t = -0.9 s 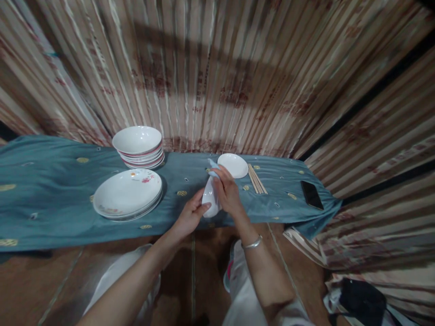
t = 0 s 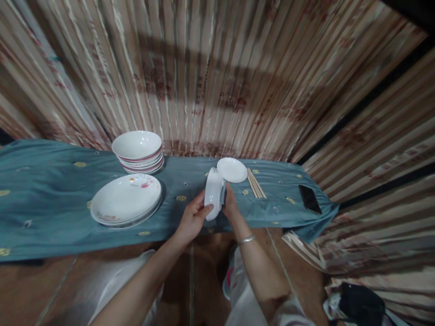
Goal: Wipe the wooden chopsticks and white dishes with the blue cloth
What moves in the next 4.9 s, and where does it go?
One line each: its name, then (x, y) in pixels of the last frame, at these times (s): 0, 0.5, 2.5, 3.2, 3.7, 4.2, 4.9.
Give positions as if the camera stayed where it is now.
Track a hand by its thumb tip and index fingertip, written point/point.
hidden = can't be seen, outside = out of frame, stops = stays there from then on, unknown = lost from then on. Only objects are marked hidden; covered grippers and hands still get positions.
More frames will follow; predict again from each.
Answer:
blue cloth: (224, 193) (192, 204) (234, 216) (242, 197) (237, 188) (235, 186) (229, 187)
white floral dish: (214, 194) (210, 186) (217, 198) (234, 173) (232, 169) stops
left hand: (216, 204)/(216, 187) (213, 205)/(218, 193) (211, 200)/(207, 182) (226, 192)/(216, 178) (231, 189)/(224, 176) (233, 190)/(228, 176) (230, 191)/(227, 179)
right hand: (226, 182)/(219, 183) (208, 196)/(204, 195) (232, 204)/(232, 209) (245, 184)/(245, 191) (241, 181)/(241, 184) (240, 179)/(239, 185) (229, 179)/(228, 185)

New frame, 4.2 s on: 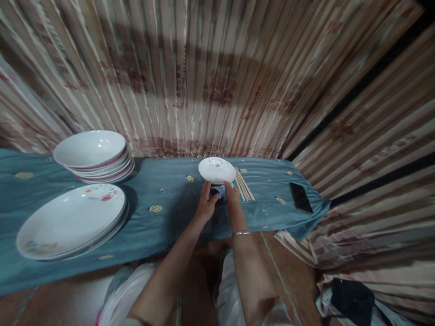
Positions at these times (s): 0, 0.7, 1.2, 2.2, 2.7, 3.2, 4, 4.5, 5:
blue cloth: (220, 190) (212, 192) (173, 205) (129, 218) (128, 218) (127, 217) (143, 219) (202, 205) (193, 207)
white floral dish: (73, 219) (73, 219) (73, 219) (80, 221) (79, 220) (65, 222) (74, 229) (164, 215) (181, 213)
left hand: (217, 195)/(212, 180) (213, 198)/(210, 184) (174, 208)/(172, 191) (34, 232)/(44, 219) (27, 230)/(31, 215) (10, 230)/(10, 214) (17, 230)/(20, 215) (133, 232)/(133, 200) (170, 224)/(161, 201)
right hand: (225, 182)/(224, 189) (212, 184)/(211, 190) (169, 196)/(170, 203) (120, 214)/(122, 205) unknown

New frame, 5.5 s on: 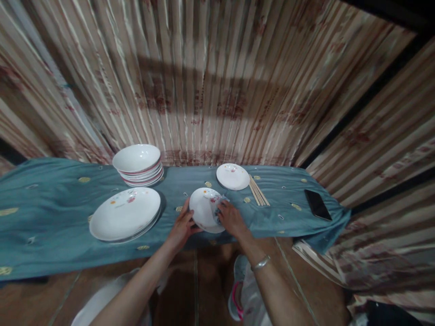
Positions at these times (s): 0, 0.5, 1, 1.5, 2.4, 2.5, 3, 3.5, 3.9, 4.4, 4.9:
blue cloth: (217, 207) (211, 196) (197, 202) (201, 218) (219, 201) (218, 200) (203, 200) (200, 221) (207, 224) (220, 216) (213, 199)
right hand: (218, 214)/(214, 207) (210, 202)/(208, 192) (198, 211)/(191, 204) (211, 229)/(202, 228) (223, 210)/(217, 207) (221, 207)/(215, 204) (202, 200)/(200, 194) (197, 218)/(196, 216) (208, 229)/(205, 228) (223, 219)/(217, 218) (213, 203)/(208, 199)

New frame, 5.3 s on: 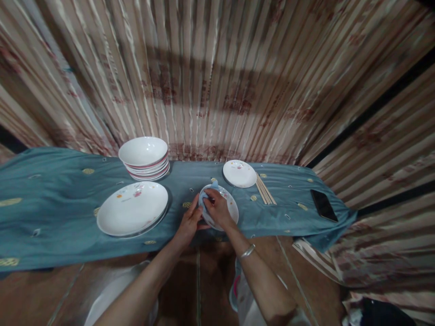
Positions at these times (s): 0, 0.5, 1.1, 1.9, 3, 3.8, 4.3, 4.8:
blue cloth: (207, 195) (215, 192) (204, 204) (221, 217) (212, 189) (216, 216) (228, 196) (220, 189)
right hand: (206, 199)/(202, 192) (213, 192)/(211, 185) (203, 202)/(198, 197) (226, 228)/(217, 228) (207, 197)/(204, 191) (220, 228)/(212, 229) (226, 208)/(220, 207) (216, 198)/(212, 189)

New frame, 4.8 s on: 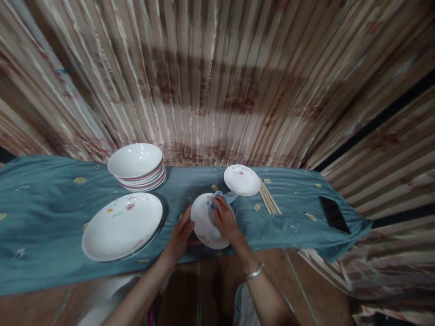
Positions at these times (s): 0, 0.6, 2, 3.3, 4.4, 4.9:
blue cloth: (220, 199) (200, 211) (203, 236) (222, 206) (214, 233) (228, 210)
right hand: (215, 210)/(211, 199) (199, 222)/(192, 211) (202, 245)/(197, 248) (216, 216)/(210, 208) (217, 243)/(212, 251) (227, 220)/(224, 225)

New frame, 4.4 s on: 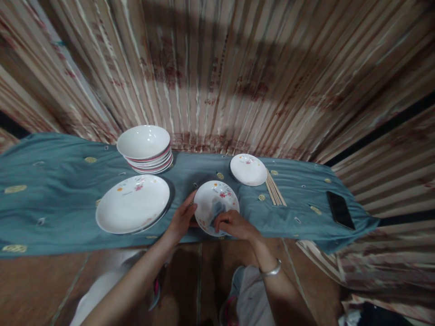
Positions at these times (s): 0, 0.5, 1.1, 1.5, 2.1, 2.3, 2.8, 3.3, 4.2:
blue cloth: (218, 217) (232, 197) (222, 187) (201, 204) (216, 220) (213, 221) (229, 218) (246, 211) (212, 191)
white floral dish: (216, 207) (215, 208) (216, 208) (217, 208) (216, 206) (217, 206) (218, 205) (228, 214) (217, 194)
left hand: (200, 203)/(198, 191) (201, 203)/(198, 191) (202, 205)/(199, 191) (200, 204)/(198, 191) (199, 203)/(194, 191) (199, 203)/(191, 193) (199, 201)/(194, 184) (221, 214)/(220, 217) (200, 194)/(201, 192)
right hand: (220, 226)/(216, 233) (231, 207)/(227, 211) (220, 194)/(214, 185) (203, 204)/(196, 199) (207, 233)/(206, 225) (211, 236)/(205, 223) (220, 223)/(217, 220) (236, 217)/(234, 210) (200, 214)/(198, 195)

